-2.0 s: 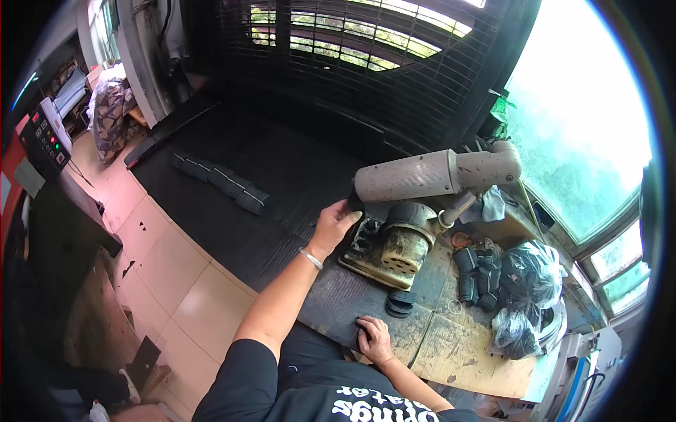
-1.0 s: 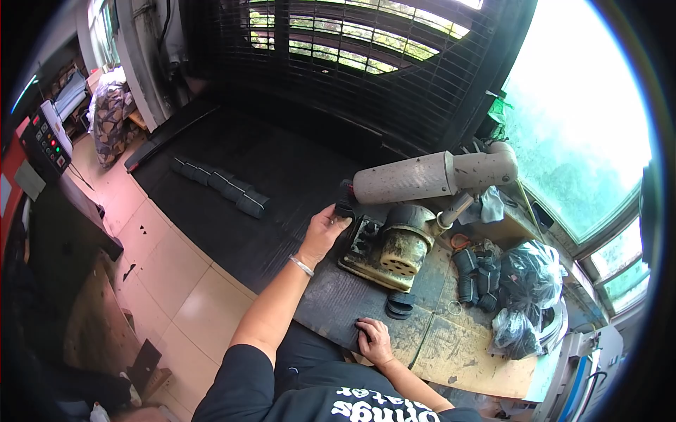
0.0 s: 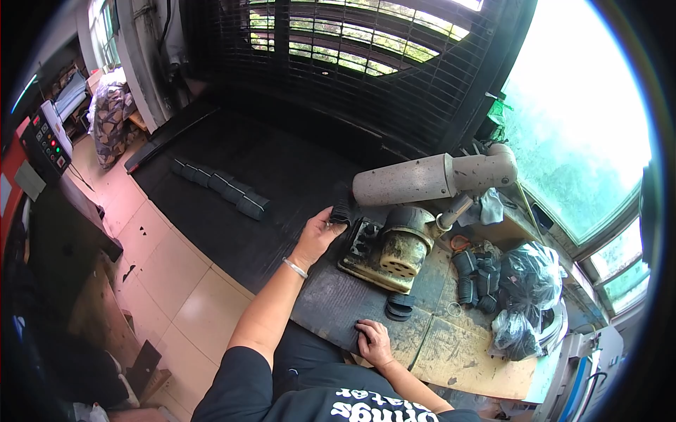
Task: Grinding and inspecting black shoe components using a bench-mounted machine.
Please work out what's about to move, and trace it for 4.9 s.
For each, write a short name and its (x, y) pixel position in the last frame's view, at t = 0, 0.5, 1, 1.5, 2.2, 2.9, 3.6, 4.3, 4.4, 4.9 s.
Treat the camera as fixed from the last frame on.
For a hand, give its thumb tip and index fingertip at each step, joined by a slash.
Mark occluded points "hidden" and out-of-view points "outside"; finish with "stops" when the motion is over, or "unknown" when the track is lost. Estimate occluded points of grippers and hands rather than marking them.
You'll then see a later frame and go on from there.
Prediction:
small stack of black shoe pieces: (340, 214) (352, 217) (334, 191) (339, 196) (346, 217) (348, 292) (347, 300) (335, 276) stops
left hand: (344, 226)/(347, 214) (350, 232)/(352, 214) (336, 206)/(328, 192) (340, 213)/(332, 196) (344, 230)/(339, 212) (347, 307)/(353, 299) (335, 309)/(343, 286) (327, 287)/(324, 259) (335, 297)/(333, 268) (382, 319)/(390, 309)

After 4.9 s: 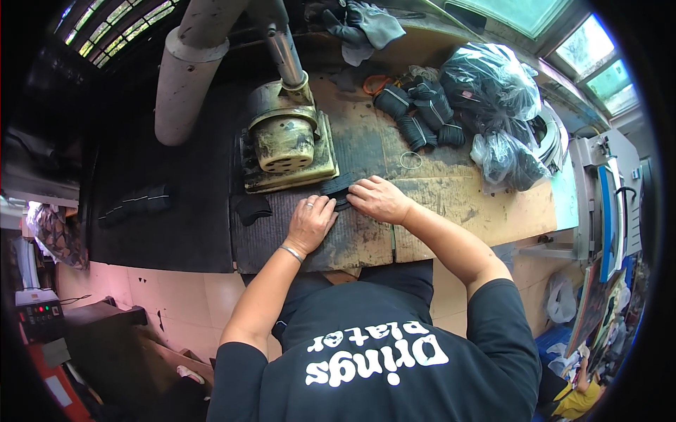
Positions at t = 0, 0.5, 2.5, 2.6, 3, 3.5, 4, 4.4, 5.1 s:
thick stack of black shoe pieces: (338, 192) (337, 189) (343, 216) (342, 216) (344, 217) (343, 216) (342, 220) (342, 216) (339, 214)
left hand: (334, 216)/(334, 201) (330, 206)/(327, 196) (336, 233)/(325, 202) (336, 233)/(326, 203) unknown
right hand: (361, 207)/(352, 199) (350, 203)/(343, 176) (360, 241)/(354, 220) (359, 242)/(353, 222) (356, 238)/(352, 224) (371, 212)/(371, 203) (350, 214)/(342, 203) (356, 229)/(349, 199) (355, 224)/(349, 195)

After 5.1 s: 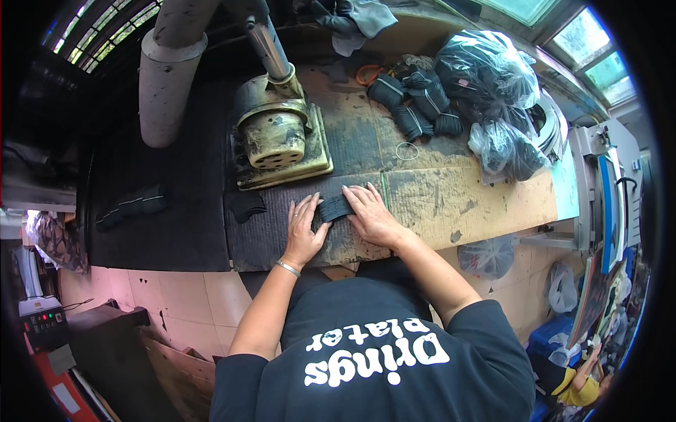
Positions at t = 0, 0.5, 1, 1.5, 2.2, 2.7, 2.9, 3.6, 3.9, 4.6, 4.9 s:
thick stack of black shoe pieces: (335, 208) (337, 210) (334, 208) (335, 210) (337, 200) (338, 203) (335, 203) (160, 174) (157, 137) stops
left hand: (328, 224)/(318, 194) (331, 229)/(317, 199) (332, 227)/(318, 197) (330, 228)/(324, 200) (330, 221)/(314, 199) (333, 222)/(317, 205) (335, 224)/(320, 210) (171, 192)/(150, 195) (170, 155)/(147, 157) (177, 144)/(153, 149) (175, 152)/(152, 159)
right hand: (352, 218)/(345, 188) (354, 221)/(349, 192) (351, 221)/(349, 190) (351, 221)/(349, 191) (335, 231)/(325, 201) (337, 234)/(332, 203) (342, 234)/(338, 204) (333, 238)/(330, 209) stops

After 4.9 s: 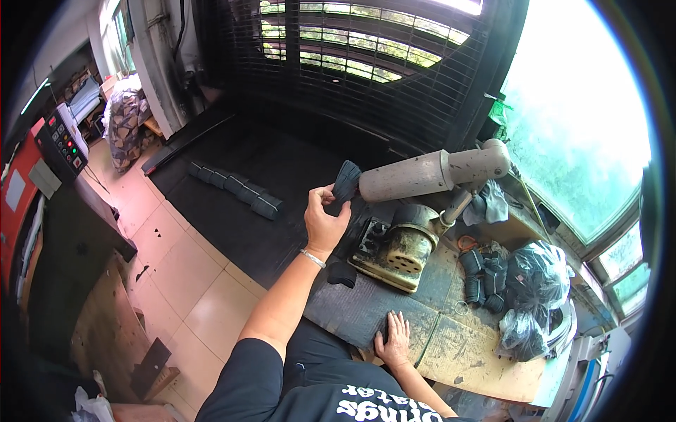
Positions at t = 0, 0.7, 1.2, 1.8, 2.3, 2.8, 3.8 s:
left hand: (346, 202)/(331, 192) (337, 209)/(319, 201) (340, 213)/(324, 204) (352, 204)/(337, 196) (351, 208)/(336, 200) (343, 216)/(326, 208) (357, 209)/(343, 200)

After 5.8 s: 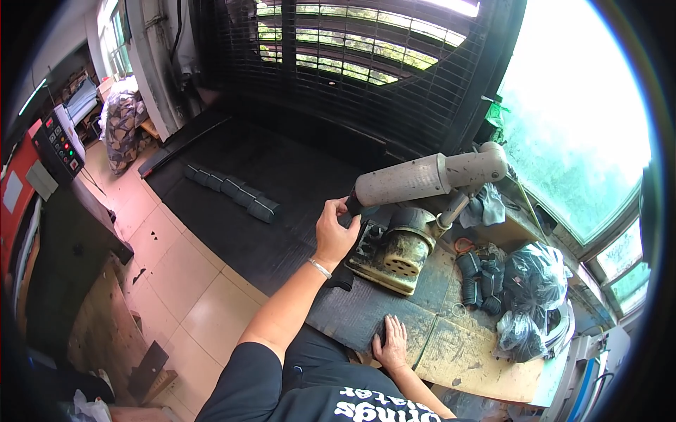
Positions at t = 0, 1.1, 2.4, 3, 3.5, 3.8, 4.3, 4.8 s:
thick stack of black shoe pieces: (353, 204) (355, 210) (351, 216) (382, 310) (380, 319) (381, 317) (373, 305) (354, 279)
left hand: (357, 217)/(343, 208) (351, 225)/(340, 213) (340, 236)/(327, 231) (365, 319)/(365, 302) (363, 326)/(377, 303) (367, 328)/(376, 300) (367, 320)/(374, 314) (348, 294)/(358, 289)

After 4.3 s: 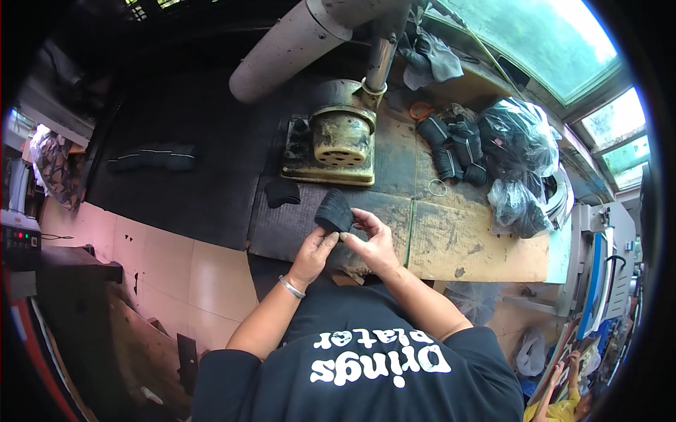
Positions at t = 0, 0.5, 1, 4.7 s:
thick stack of black shoe pieces: (334, 212) (296, 192) (253, 115) (249, 135)
left hand: (332, 233)/(340, 222) (296, 212)/(306, 203) (254, 134)/(262, 132) (255, 145)/(258, 127)
right hand: (343, 235)/(351, 210) (311, 223)/(319, 191) (348, 246)/(343, 229) unknown

